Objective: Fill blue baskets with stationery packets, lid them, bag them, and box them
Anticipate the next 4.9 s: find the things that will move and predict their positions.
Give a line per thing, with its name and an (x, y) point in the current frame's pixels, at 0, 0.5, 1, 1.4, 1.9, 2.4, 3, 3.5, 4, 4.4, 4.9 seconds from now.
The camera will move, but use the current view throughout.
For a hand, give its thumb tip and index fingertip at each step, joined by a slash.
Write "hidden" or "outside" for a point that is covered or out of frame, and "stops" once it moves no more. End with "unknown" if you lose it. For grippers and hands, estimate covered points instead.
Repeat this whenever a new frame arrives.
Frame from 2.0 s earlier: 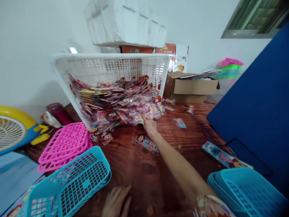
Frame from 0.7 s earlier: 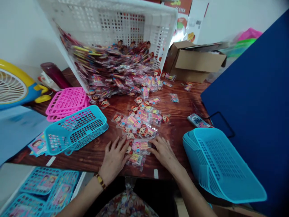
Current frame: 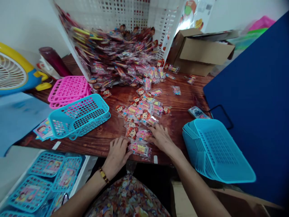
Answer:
stack of cartoon stationery packets: (138, 149) (131, 149) (139, 149) (131, 141) (117, 131) (127, 134) (138, 140) (135, 138) (131, 151) (134, 144) (132, 143)
left hand: (130, 150)/(131, 144) (118, 145)/(117, 137) (129, 150)/(135, 144) (127, 147)/(128, 145) (121, 133)/(120, 129) (128, 136)/(127, 129) (129, 137)/(135, 136) (124, 141)/(133, 137) (123, 147)/(129, 146) (126, 143)/(132, 141) (124, 144)/(130, 140)
right hand: (149, 137)/(149, 131) (143, 152)/(141, 143) (141, 120)/(142, 118) (147, 115)/(147, 114) (141, 111)/(141, 109) (143, 130)/(143, 123) (145, 130)/(143, 134) (160, 107)/(156, 106) (135, 135)/(133, 142) (145, 131)/(142, 130) (143, 122)/(139, 123)

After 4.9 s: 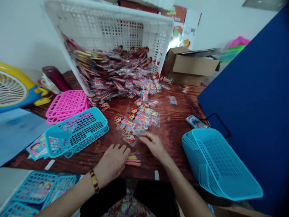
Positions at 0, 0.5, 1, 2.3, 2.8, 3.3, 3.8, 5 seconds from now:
bunch of cartoon stationery packets: hidden (134, 121) (137, 115) hidden (131, 106) (128, 121) (134, 128) (144, 114)
left hand: (123, 160)/(129, 154) (123, 161)/(129, 155) (123, 162)/(130, 155) (125, 162)/(129, 154) (124, 162)/(129, 155) (124, 162)/(128, 155) (125, 161)/(129, 154) (126, 169)/(135, 158)
right hand: (141, 135)/(138, 135) (144, 114)/(145, 113) (140, 123)/(144, 118) unknown

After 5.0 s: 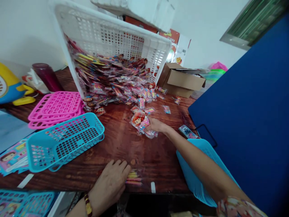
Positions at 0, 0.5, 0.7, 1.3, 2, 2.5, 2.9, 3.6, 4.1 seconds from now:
stack of cartoon stationery packets: (132, 177) (132, 177) (132, 177) (131, 176) (131, 164) (128, 169) (132, 166) stops
bunch of cartoon stationery packets: (141, 122) (142, 124) (126, 137) (123, 156) hidden hidden hidden hidden hidden
small bunch of cartoon stationery packets: hidden hidden (143, 119) (143, 119) (143, 119) (143, 119) (139, 120) (140, 128) hidden
left hand: (121, 182)/(132, 169) (126, 179)/(135, 165) (127, 180)/(133, 168) (123, 179)/(129, 167) (124, 173)/(134, 153) (121, 175)/(132, 155) (122, 176)/(132, 155) (124, 176)/(132, 154) (125, 176)/(132, 153)
right hand: (144, 131)/(144, 122) (146, 133)/(147, 125) (133, 145)/(134, 135) (132, 167)/(126, 154) (151, 157)/(147, 147) (143, 151)/(137, 154) (142, 120)/(141, 115) (149, 124)/(149, 119) unknown

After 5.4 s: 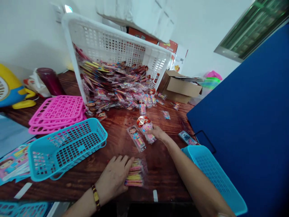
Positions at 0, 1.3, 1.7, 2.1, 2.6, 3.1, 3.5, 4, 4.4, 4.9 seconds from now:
stack of cartoon stationery packets: (134, 172) (134, 172) (134, 172) (134, 172) (134, 172) (134, 172) (134, 172) (133, 171) (132, 168) (129, 170)
small bunch of cartoon stationery packets: hidden (150, 111) (150, 113) (150, 115) (144, 122) (135, 132) (126, 142) (133, 154) hidden hidden

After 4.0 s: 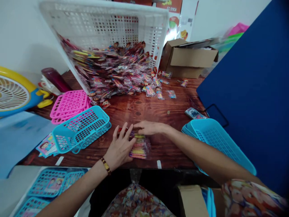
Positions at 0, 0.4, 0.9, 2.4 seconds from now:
stack of cartoon stationery packets: (138, 146) (137, 144) (135, 146) (100, 120)
blue plastic basket: (81, 129) (81, 129) (81, 129) (105, 130)
left hand: (132, 156)/(135, 140) (132, 154)/(135, 139) (135, 154)/(135, 136) (76, 143)/(72, 130)
right hand: (139, 132)/(132, 132) (145, 123)/(137, 124) (135, 161)/(131, 131) (104, 129)/(100, 118)

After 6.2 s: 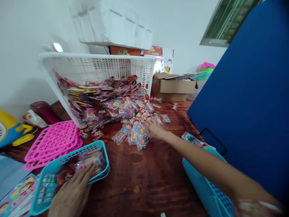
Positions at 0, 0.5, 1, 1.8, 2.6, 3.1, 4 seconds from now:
loose pile of cartoon stationery packets: (135, 131) (138, 145) (136, 145) (141, 140) (141, 159) (139, 156) (139, 156)
left hand: (85, 183)/(93, 168) (85, 181)/(92, 166) (136, 173)/(138, 161) (132, 147)/(129, 141) (136, 187)/(136, 170) (109, 203)/(110, 186) (119, 197)/(119, 182)
right hand: (144, 131)/(143, 126) (131, 156)/(130, 142) (147, 129)/(151, 120) (148, 136)/(149, 129) (150, 168)/(150, 163) (146, 183)/(146, 178) (153, 150)/(151, 145)

